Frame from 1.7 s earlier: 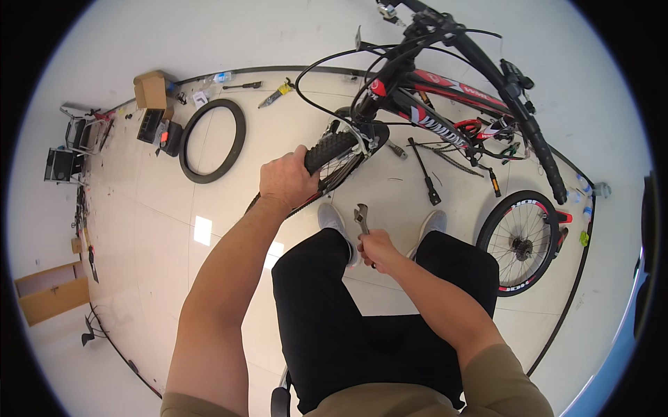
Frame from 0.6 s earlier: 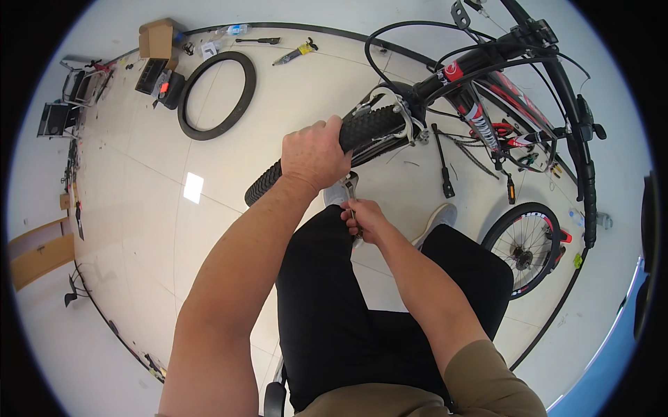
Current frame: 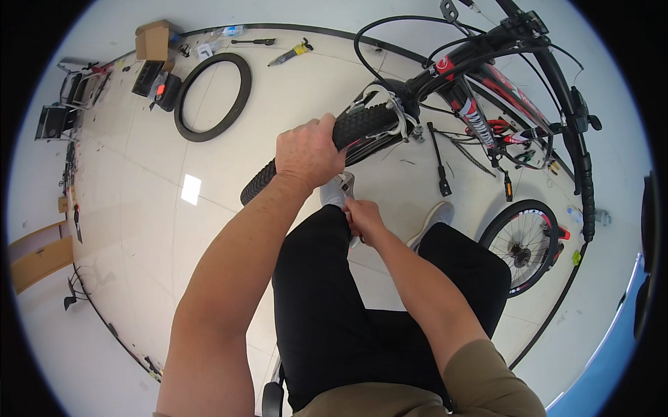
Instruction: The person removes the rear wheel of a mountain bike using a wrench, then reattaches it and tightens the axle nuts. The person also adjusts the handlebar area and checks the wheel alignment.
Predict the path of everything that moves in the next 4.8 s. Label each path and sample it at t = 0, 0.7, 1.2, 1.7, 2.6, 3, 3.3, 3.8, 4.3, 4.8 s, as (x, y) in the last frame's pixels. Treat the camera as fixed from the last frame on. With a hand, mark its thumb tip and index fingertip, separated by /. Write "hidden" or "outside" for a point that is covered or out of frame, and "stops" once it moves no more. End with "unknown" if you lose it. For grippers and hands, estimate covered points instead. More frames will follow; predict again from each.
adjustable wrench: (350, 198) (374, 225) (361, 212) (351, 207) (363, 215) (364, 215) (365, 217) (348, 208) stops
black and red mountain bike: (455, 96) (456, 92) (456, 91) (460, 99) (451, 103) (442, 101) (430, 106) (450, 91) (455, 96) (457, 94)
left hand: (341, 146)/(327, 133) (341, 147)/(327, 134) (339, 152)/(327, 139) (339, 153)/(326, 138) (355, 150)/(349, 137) (356, 155)/(348, 141) (350, 159)/(343, 144) (331, 156)/(319, 137) (336, 151)/(324, 139) (337, 148)/(326, 138)
right hand: (346, 201)/(345, 211) (363, 205)/(363, 209) (351, 196)/(351, 203) (344, 188)/(340, 196) (354, 182)/(354, 189) (354, 179)/(352, 185) (353, 184)/(353, 191) (335, 185)/(338, 195) stops

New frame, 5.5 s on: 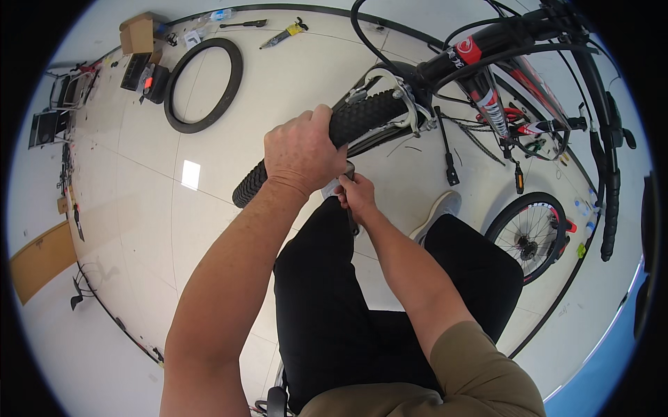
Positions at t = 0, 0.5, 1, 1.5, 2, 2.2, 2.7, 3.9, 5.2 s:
adjustable wrench: (350, 200) (349, 200) (349, 200) (348, 200) (347, 201) (347, 201) (347, 201) (349, 201) (352, 181)
right hand: (339, 175)/(340, 183) (340, 173)/(338, 180) (340, 172)/(339, 182) (341, 173)/(339, 182) (339, 173)/(339, 182) (339, 174)/(339, 182) (340, 174)/(338, 183) (339, 175)/(339, 184) (352, 183)/(349, 165)

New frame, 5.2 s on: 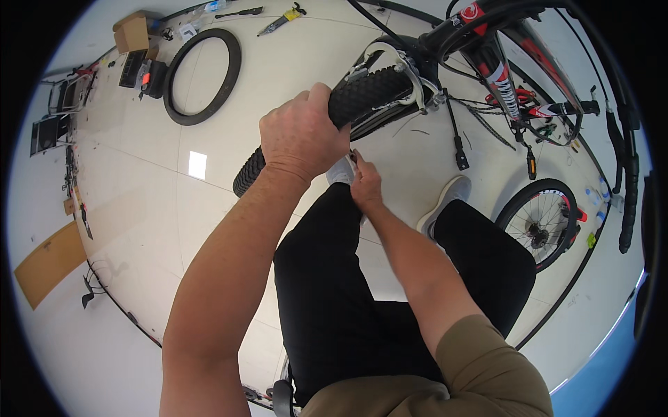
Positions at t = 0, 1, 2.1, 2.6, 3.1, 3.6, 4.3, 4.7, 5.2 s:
adjustable wrench: (356, 167) hidden (342, 178) (332, 173) (333, 167) (343, 170) (365, 200) (368, 194) (365, 194)
black and red mountain bike: (483, 57) (490, 71) (474, 58) (449, 55) (447, 54) (479, 65) (494, 67) (482, 66) (491, 62)
left hand: (339, 120)/(323, 107) (351, 140)/(338, 118) (340, 134)/(322, 117) (324, 122)/(309, 110) (325, 121)/(309, 110) (334, 130)/(317, 115) (340, 133)/(330, 114) (349, 132)/(336, 118) (339, 133)/(329, 114)
right hand: (356, 169)/(353, 150) (356, 147)/(351, 147) (344, 149)/(341, 150) (333, 147)/(331, 152) (332, 147)/(330, 149) (342, 146)/(339, 148) (358, 175)/(357, 180) (358, 166)/(356, 171) (352, 168)/(351, 170)

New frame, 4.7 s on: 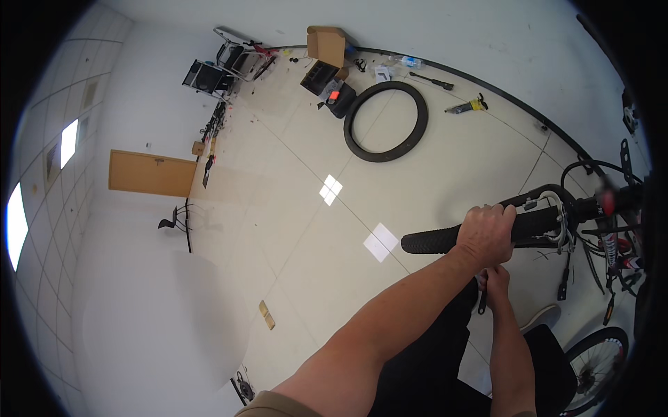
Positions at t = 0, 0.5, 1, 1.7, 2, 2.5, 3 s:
adjustable wrench: (484, 291) (483, 290) (479, 281) (483, 272) (484, 279) stops

